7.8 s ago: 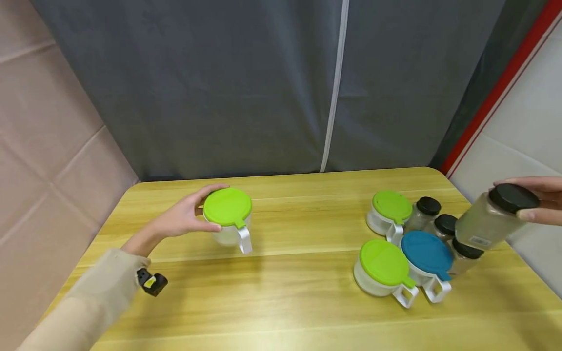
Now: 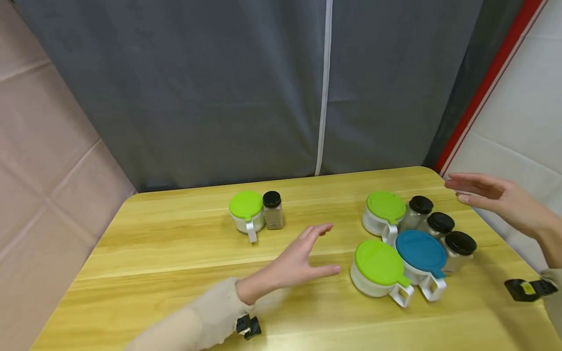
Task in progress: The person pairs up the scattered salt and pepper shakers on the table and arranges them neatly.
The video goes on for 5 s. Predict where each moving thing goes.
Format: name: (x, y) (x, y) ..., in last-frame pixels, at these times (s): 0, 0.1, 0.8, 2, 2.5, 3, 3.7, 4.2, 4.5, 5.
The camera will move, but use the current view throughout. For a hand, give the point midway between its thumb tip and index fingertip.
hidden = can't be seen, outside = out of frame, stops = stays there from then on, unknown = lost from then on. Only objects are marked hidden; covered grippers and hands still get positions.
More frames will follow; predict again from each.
white seasoning pot with green lid: (378, 268) (378, 268) (378, 268) (379, 267) (379, 267) (380, 268) (377, 270) (364, 270) (352, 268) (337, 270)
glass shaker with black cap: (456, 253) (456, 253) (456, 253) (456, 253) (457, 252) (456, 252) (458, 252) (459, 253) (464, 254) (483, 242)
left hand: (337, 246) (341, 249) (365, 265) (379, 261) (381, 263) (381, 263) (379, 265) (365, 265) (354, 263) (338, 264)
right hand: (457, 187) (461, 191) (477, 231) (471, 246) (469, 247) (464, 244) (464, 244) (466, 242) (473, 242) (501, 230)

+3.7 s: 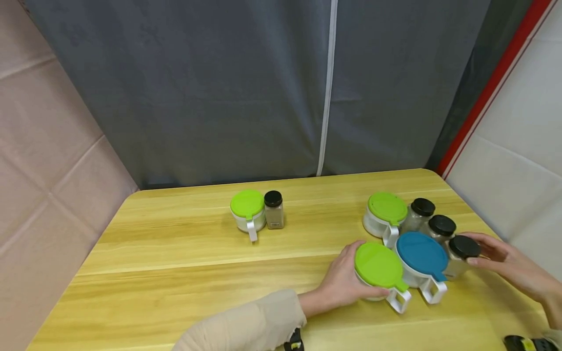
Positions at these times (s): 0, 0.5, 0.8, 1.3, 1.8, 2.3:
white seasoning pot with green lid: (378, 271) (364, 271) (352, 269) (337, 271) (323, 246) (314, 235)
glass shaker with black cap: (459, 255) (461, 256) (465, 257) (485, 245) (498, 227) (488, 202)
left hand: (379, 267) (365, 266) (354, 265) (338, 265) (322, 240) (315, 227)
right hand: (465, 247) (467, 246) (475, 245) (504, 234) (520, 214) (511, 186)

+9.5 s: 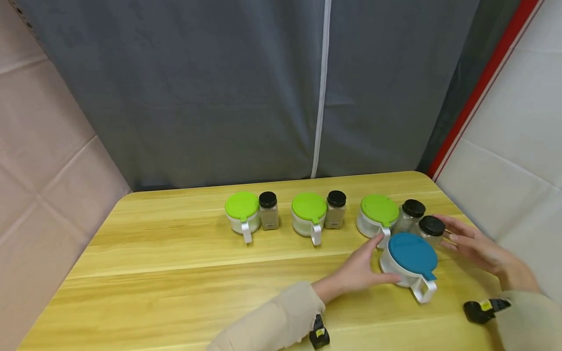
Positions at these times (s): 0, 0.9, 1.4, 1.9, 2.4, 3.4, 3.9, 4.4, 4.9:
white seasoning pot with blue lid: (409, 259) (412, 262) (413, 263) (411, 267) (401, 271) (341, 283) (308, 284) (272, 286) (246, 281)
glass shaker with black cap: (428, 232) (431, 234) (431, 235) (430, 238) (430, 242) (420, 254) (401, 260) (373, 272) (348, 280)
left hand: (394, 255) (407, 257) (412, 257) (412, 263) (402, 265) (341, 277) (308, 280) (271, 284) (243, 279)
right hand: (446, 227) (441, 230) (438, 230) (437, 231) (439, 231) (431, 240) (412, 247) (380, 259) (350, 269)

